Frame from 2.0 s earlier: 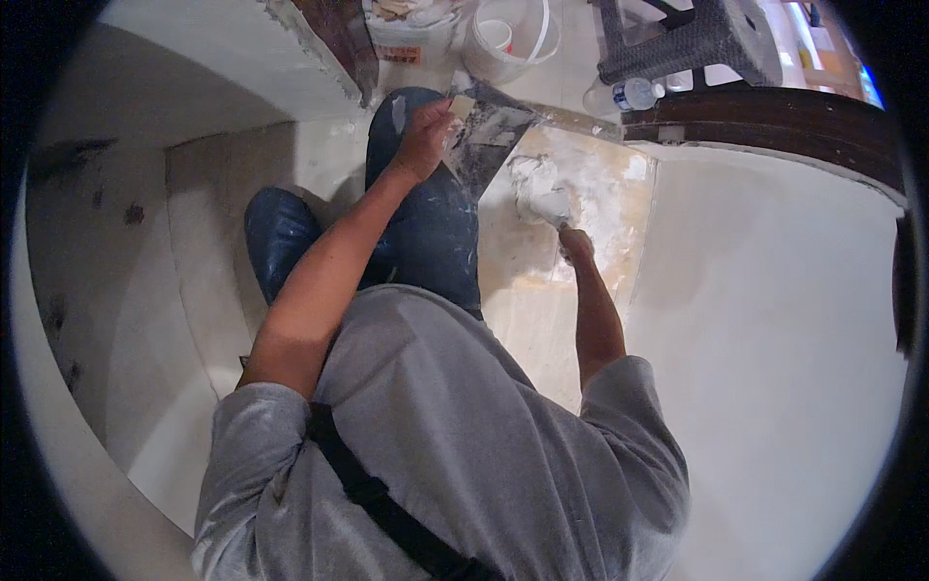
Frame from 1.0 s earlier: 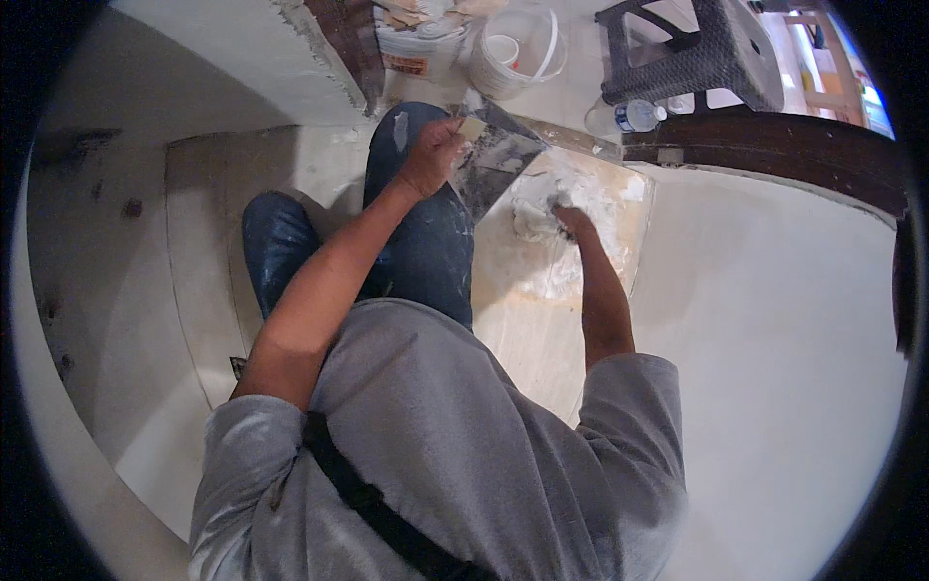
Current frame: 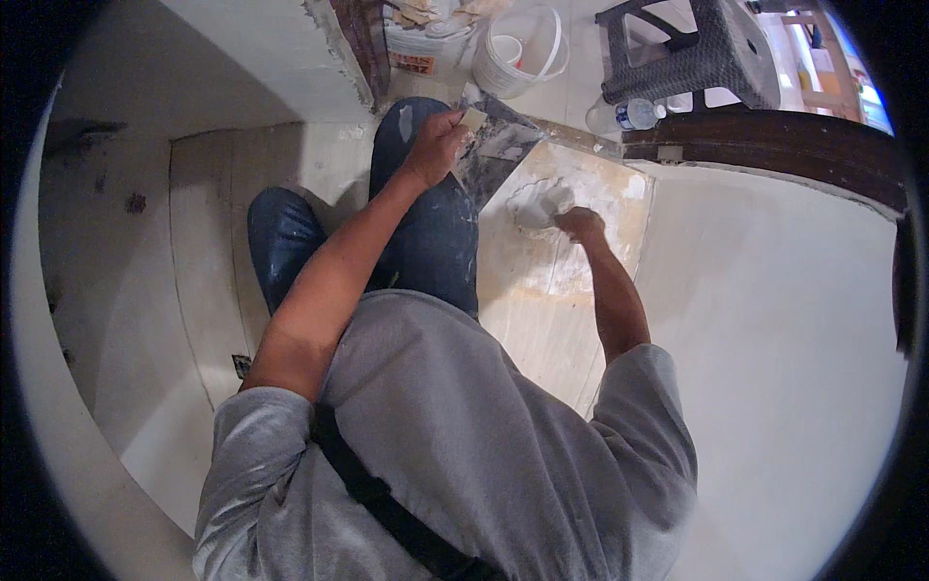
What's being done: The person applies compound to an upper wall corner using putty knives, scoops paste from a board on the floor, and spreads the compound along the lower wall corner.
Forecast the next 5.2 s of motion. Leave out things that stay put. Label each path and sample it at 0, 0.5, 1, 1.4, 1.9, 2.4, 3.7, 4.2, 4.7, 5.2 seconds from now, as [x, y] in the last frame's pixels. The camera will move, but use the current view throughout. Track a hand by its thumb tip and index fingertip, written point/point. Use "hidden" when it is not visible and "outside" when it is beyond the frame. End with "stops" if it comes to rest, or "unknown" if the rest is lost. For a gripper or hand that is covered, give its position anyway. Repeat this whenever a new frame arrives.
small putty knife with dark handle: [553, 215] [582, 185] [575, 188] [590, 223] [581, 215] [572, 237] [581, 235] [575, 219] [558, 234] [530, 247]
right hand: [559, 218]/[570, 226] [578, 199]/[586, 198] [569, 204]/[582, 202] [586, 229]/[600, 234] [580, 215]/[595, 226] [572, 234]/[589, 242] [575, 246]/[586, 243] [570, 232]/[575, 229] [555, 250]/[558, 244] [520, 273]/[526, 260]

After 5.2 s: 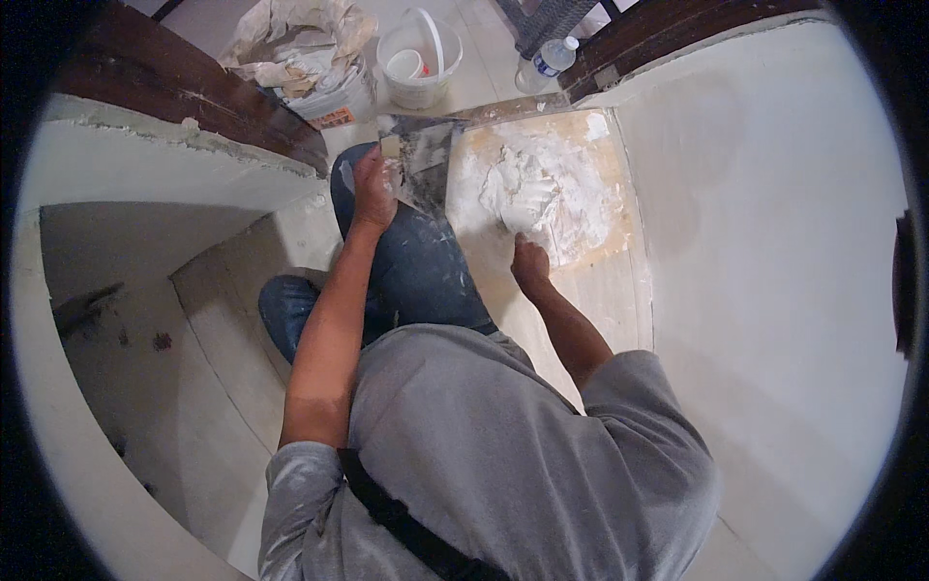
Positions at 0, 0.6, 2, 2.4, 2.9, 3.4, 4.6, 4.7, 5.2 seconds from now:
small putty knife with dark handle: [520, 229] [546, 162] [507, 214] [505, 225] [522, 223] [574, 252] [536, 195] [533, 197] [536, 223]
wide metal scraper blade: [420, 163] [432, 163] [431, 168] [430, 167] [439, 171] [428, 169] [436, 166] [432, 168] [429, 171]
left hand: [390, 162]/[391, 148] [399, 157]/[414, 153] [399, 163]/[409, 158] [397, 158]/[411, 153] [406, 163]/[419, 157] [393, 172]/[404, 162] [402, 164]/[417, 158] [400, 168]/[411, 160] [393, 166]/[404, 156]
right hand: [522, 257]/[522, 243] [547, 168]/[553, 162] [513, 241]/[512, 234] [510, 250]/[508, 244] [523, 236]/[524, 228] [584, 249]/[578, 256] [537, 207]/[548, 212] [536, 205]/[547, 209] [537, 232]/[551, 233]

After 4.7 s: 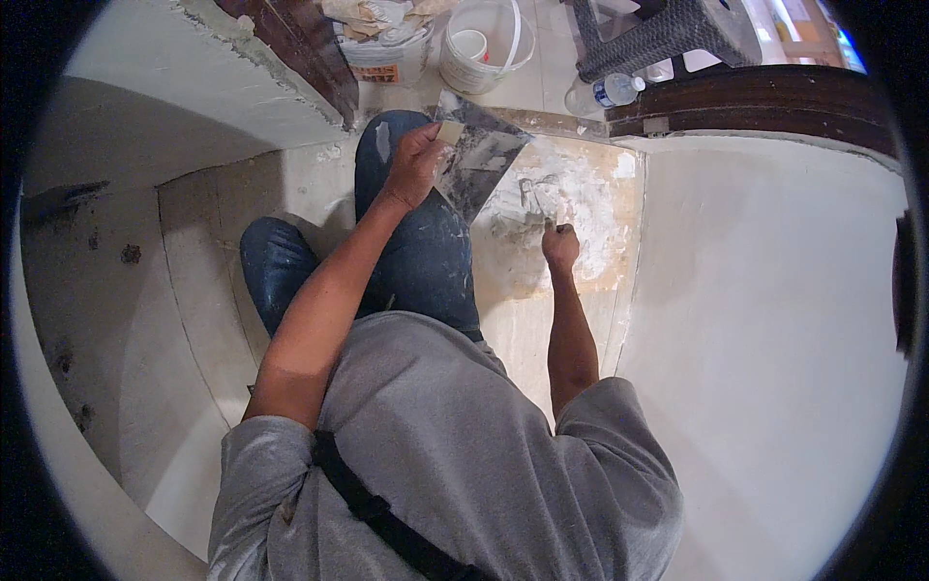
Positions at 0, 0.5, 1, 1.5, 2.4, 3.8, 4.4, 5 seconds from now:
small putty knife with dark handle: [550, 215] [544, 243] [549, 263] [544, 273] [556, 257] [553, 264] [561, 237] [561, 284]
wide metal scraper blade: [476, 157] [473, 159] [481, 156] [478, 158] [486, 158] [527, 166] [548, 204] [528, 173]
wide metal scraper blade: hidden hidden hidden hidden hidden hidden [517, 157] [503, 110]
left hand: [445, 145]/[457, 141] [438, 141]/[452, 134] [448, 142]/[462, 135] [447, 141]/[460, 142] [455, 142]/[462, 143] [500, 172]/[500, 157] [520, 197]/[529, 186] [482, 156]/[485, 135]
right hand: [550, 224]/[559, 231] [543, 250]/[555, 256] [546, 271]/[559, 279] [542, 281]/[556, 288] [554, 266]/[567, 266] [573, 270]/[582, 258] [574, 257]/[555, 232] [576, 276]/[567, 275]

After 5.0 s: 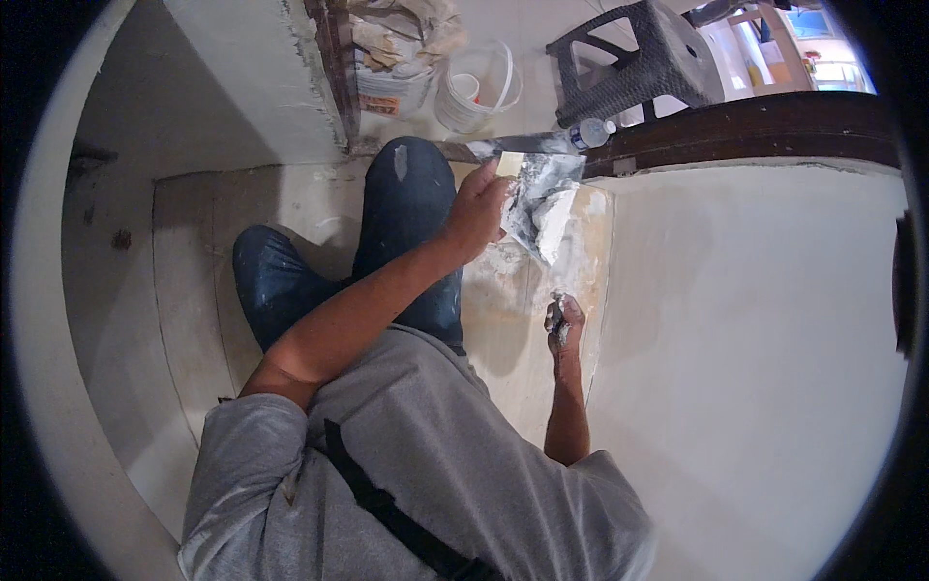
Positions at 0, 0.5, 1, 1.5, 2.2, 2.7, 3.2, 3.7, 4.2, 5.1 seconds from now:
wide metal scraper blade: [539, 200] [509, 196] [512, 208] [514, 216] [521, 222] [271, 192] [248, 193] [274, 178] [239, 149] [265, 194]
wide metal scraper blade: [520, 145] [499, 142] [511, 154] [514, 163] [499, 160] [483, 167] [468, 189] [478, 199] [463, 174] [466, 198]
left hand: [503, 184]/[498, 167] [491, 219]/[485, 175] [492, 214]/[489, 175] [491, 242]/[484, 184] [491, 201]/[492, 192] [254, 199]/[261, 185] [251, 196]/[249, 195] [262, 174]/[266, 169] [236, 139]/[234, 133] [264, 195]/[265, 190]
right hand: [562, 298]/[553, 299] [558, 302]/[551, 309] [555, 323]/[547, 323] [549, 306]/[553, 306] [536, 191]/[510, 180] [509, 175]/[492, 167] [489, 201]/[475, 190] [482, 217]/[483, 201] [466, 192]/[471, 175] [488, 202]/[480, 194]

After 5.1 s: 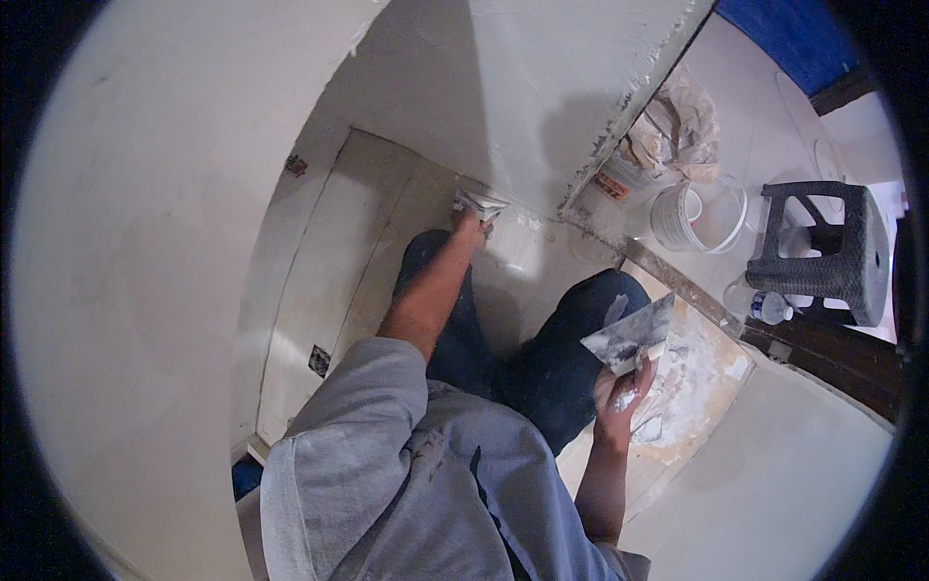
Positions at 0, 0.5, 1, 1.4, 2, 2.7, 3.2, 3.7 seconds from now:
wide metal scraper blade: [479, 203] [476, 191] [457, 163] [422, 128] [512, 214] [509, 194] [475, 143] [495, 214]
wide metal scraper blade: [634, 336] [629, 335] [642, 314] [643, 310] [635, 339] [636, 328] [642, 310] [637, 328]
left hand: [478, 204]/[480, 199] [482, 193]/[486, 188] [445, 155]/[453, 147] [397, 134]/[411, 114] [516, 224]/[513, 216] [498, 183]/[510, 175] [459, 137]/[475, 132] [479, 213]/[486, 203]
right hand: [647, 352]/[647, 338] [639, 360]/[642, 343] [651, 336]/[652, 318] [656, 332]/[656, 310] [647, 355]/[648, 337] [642, 346]/[651, 328] [653, 328]/[655, 310] [646, 338]/[649, 320]

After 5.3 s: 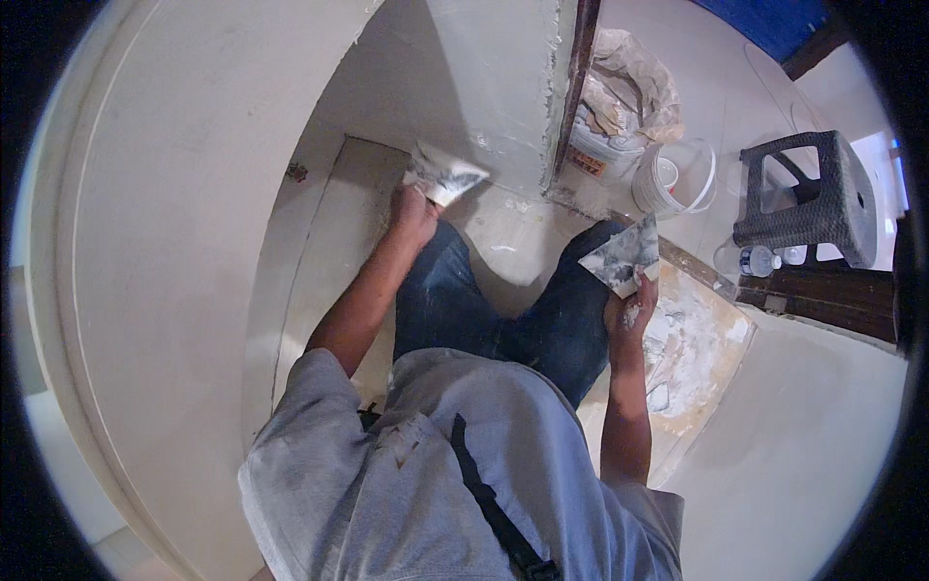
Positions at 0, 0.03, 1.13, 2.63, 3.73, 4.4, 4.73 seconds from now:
wide metal scraper blade: [443, 174] [449, 182] [459, 168] [494, 196] [445, 122] [489, 197] [494, 194]
wide metal scraper blade: [624, 257] [625, 258] [624, 266] [623, 280] [622, 252] [625, 270] [626, 273]
left hand: [430, 175]/[438, 163] [433, 181]/[442, 172] [444, 158]/[452, 153] [488, 194]/[487, 189] [431, 116]/[442, 105] [475, 194]/[481, 189] [484, 189]/[488, 182]
right hand: [639, 270]/[642, 254] [639, 272]/[641, 256] [641, 280]/[639, 267] [636, 294]/[641, 281] [639, 266]/[639, 253] [641, 280]/[642, 264] [638, 287]/[641, 275]

